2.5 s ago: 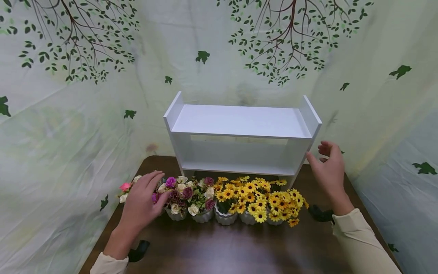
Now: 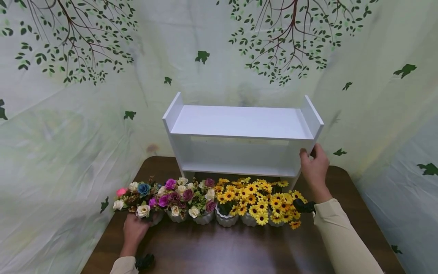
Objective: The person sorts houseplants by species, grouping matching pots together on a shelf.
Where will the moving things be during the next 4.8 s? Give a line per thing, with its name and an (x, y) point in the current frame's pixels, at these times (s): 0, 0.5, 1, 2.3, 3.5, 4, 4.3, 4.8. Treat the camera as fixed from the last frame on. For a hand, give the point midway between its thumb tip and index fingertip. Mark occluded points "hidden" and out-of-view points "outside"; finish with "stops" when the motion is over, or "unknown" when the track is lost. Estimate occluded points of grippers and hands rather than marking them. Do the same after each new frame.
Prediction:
white pot of blue, pink and cream roses: hidden (110, 194) (147, 131) (257, 93) (300, 96) stops

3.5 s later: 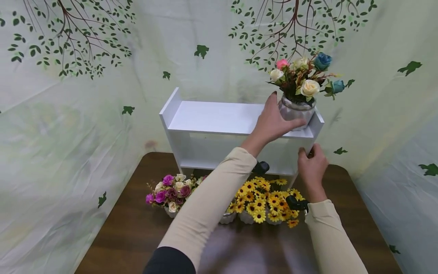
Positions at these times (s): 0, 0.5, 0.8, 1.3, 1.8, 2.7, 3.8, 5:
white pot of magenta and cream roses: (172, 196) (172, 196) (172, 196) (168, 196) (150, 200) (147, 115) (227, 83) (249, 90)
left hand: (281, 106) (157, 173) (156, 215) (170, 205) (157, 205) (159, 129) (227, 95) (222, 110)
right hand: (298, 147) (299, 145) (302, 139) stops

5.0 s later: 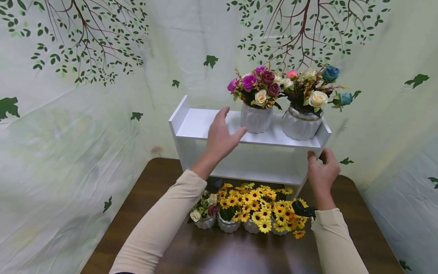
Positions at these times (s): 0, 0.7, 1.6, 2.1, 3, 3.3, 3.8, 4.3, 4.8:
white pot of burgundy and cream roses: (205, 209) (205, 209) (199, 204) (155, 175) (196, 67) (201, 79) (200, 87) (202, 89) (204, 91)
left hand: (229, 118) (175, 222) (194, 211) (160, 182) (196, 85) (200, 93) (198, 100) stops

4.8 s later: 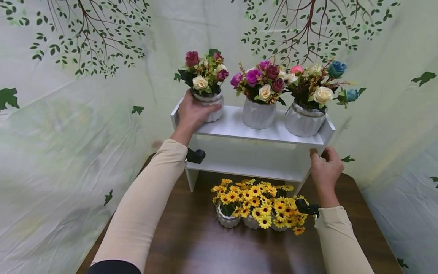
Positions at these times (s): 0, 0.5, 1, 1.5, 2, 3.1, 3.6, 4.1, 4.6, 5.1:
white pot of yellow daisies: (229, 203) (229, 203) (229, 203) (229, 203) (230, 202) (230, 201) (209, 190) (219, 163) (255, 154) (269, 156)
left hand: (202, 97) (201, 99) (190, 158) (202, 224) (218, 212) (225, 207) (205, 196) (215, 171) (248, 161) (260, 155)

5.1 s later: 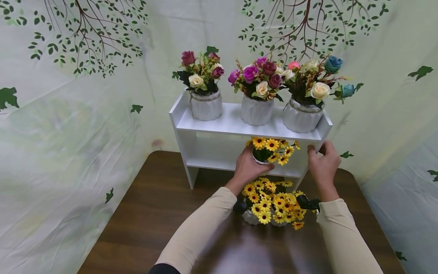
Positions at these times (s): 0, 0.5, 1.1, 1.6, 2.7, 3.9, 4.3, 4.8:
white pot of yellow daisies: (268, 153) (272, 150) (278, 150) stops
white pot of yellow daisies: (255, 202) (255, 202) (255, 202) (255, 202) (254, 200) (252, 202) (240, 196) (230, 175)
left hand: (258, 152) (265, 148) (269, 147) (265, 148) (243, 208) (246, 208) (233, 204) (224, 178)

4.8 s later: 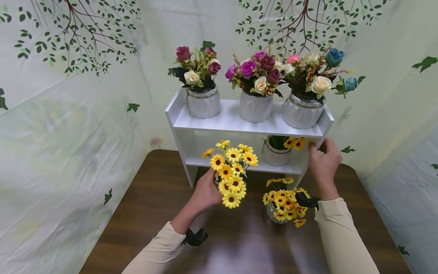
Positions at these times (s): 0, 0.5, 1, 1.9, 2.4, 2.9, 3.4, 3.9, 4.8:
white pot of yellow daisies: (229, 174) (236, 148) (239, 148) (247, 145) stops
white pot of yellow daisies: (283, 202) (283, 202) (283, 202) (283, 202) (283, 202) (283, 202) (285, 201) (284, 204) (202, 163)
left hand: (223, 177) (225, 156) (233, 149) (240, 139) (236, 142) (255, 200) (280, 205) (275, 210) (199, 170)

